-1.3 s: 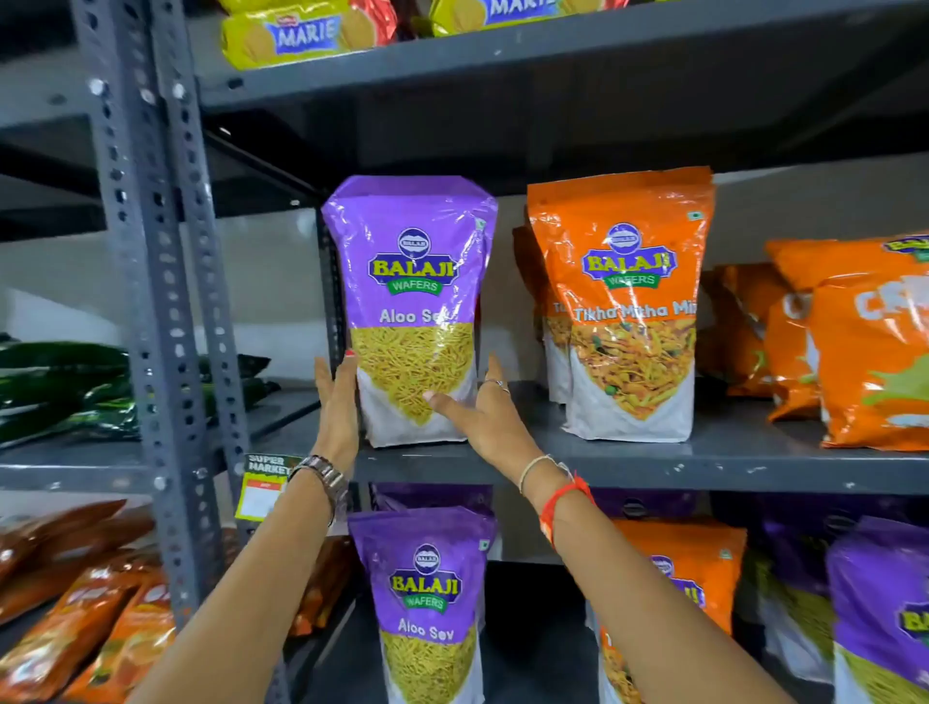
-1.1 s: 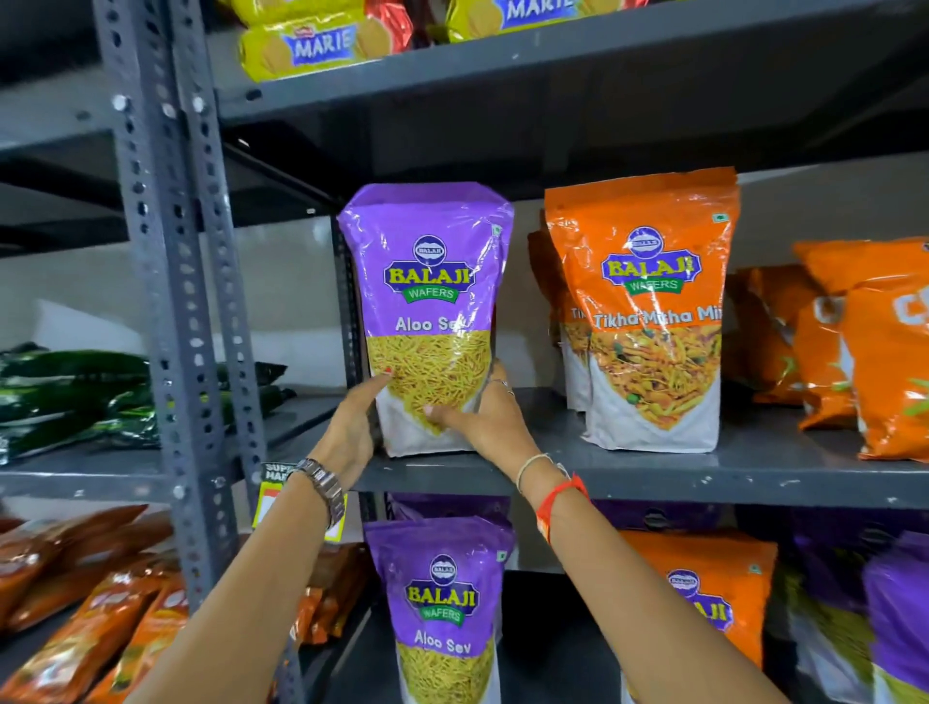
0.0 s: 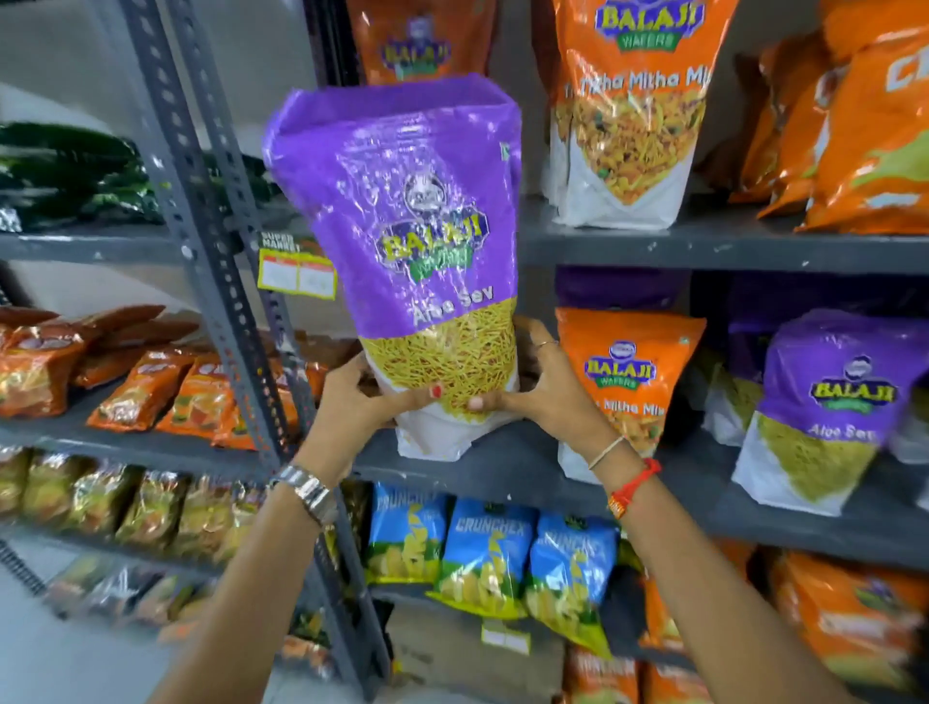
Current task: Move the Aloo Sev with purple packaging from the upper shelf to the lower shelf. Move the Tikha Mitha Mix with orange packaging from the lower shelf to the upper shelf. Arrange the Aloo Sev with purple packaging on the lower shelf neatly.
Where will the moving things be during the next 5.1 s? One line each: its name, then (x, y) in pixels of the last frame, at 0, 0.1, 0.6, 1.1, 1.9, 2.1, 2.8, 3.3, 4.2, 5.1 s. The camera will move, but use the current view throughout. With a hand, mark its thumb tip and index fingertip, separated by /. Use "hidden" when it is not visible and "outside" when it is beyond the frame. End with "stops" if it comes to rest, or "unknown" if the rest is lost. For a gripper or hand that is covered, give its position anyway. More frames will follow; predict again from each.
purple Aloo Sev pouch: (421, 269) (441, 317) (492, 385) (501, 370) (505, 368) (505, 368) (505, 368) (505, 368) (505, 368) (502, 381)
orange Tikha Mitha Mix pouch: (624, 389) (624, 389) (624, 389) (624, 389) (612, 391) (615, 399) (600, 271) (492, 69) (410, 106) (412, 201)
left hand: (442, 395)/(418, 356) (459, 437)/(430, 397) (502, 465)/(472, 446) (508, 444)/(461, 423) (598, 445)/(570, 419) (591, 454)/(574, 432) (581, 366)/(565, 343) (458, 138)/(450, 136) (384, 151)/(366, 165) (493, 429)/(470, 416)
right hand: (473, 405)/(496, 331) (482, 441)/(502, 368) (513, 472)/(530, 414) (524, 456)/(530, 429) (616, 467)/(644, 444) (620, 478)/(647, 458) (635, 395)/(671, 350) (510, 166)/(539, 135) (421, 178)/(452, 140) (524, 429)/(541, 391)

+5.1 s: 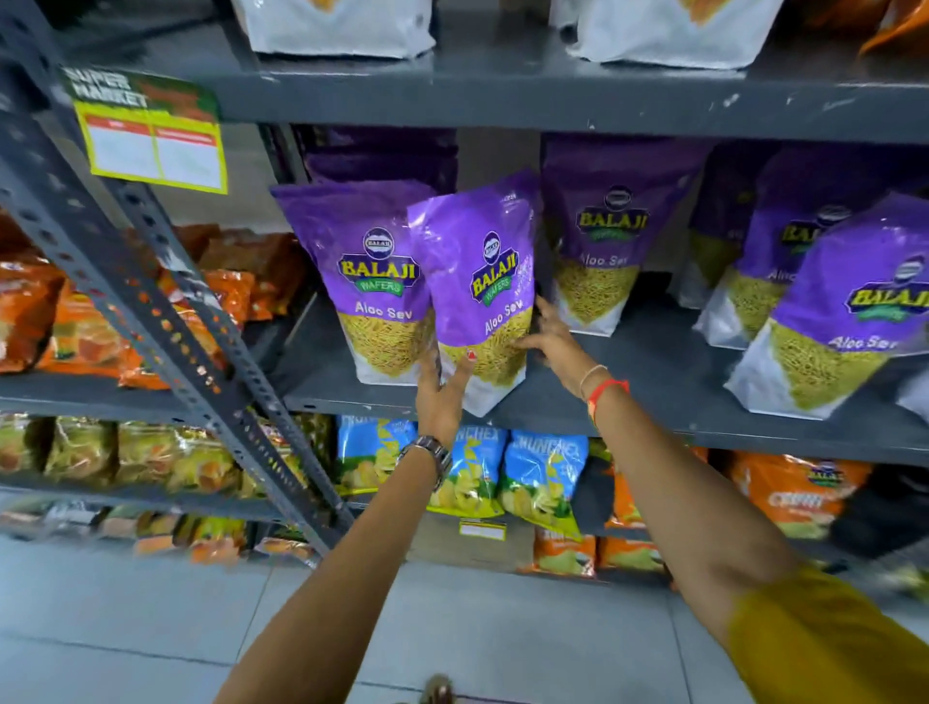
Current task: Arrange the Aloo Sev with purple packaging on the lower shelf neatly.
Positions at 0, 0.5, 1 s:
purple Aloo Sev pouch: (482, 295) (510, 288) (620, 293)
left hand: (474, 356)/(443, 337) (486, 348)/(468, 335) (566, 340)/(558, 324)
right hand: (507, 348)/(525, 300) (532, 344)/(546, 313) (615, 356)/(639, 338)

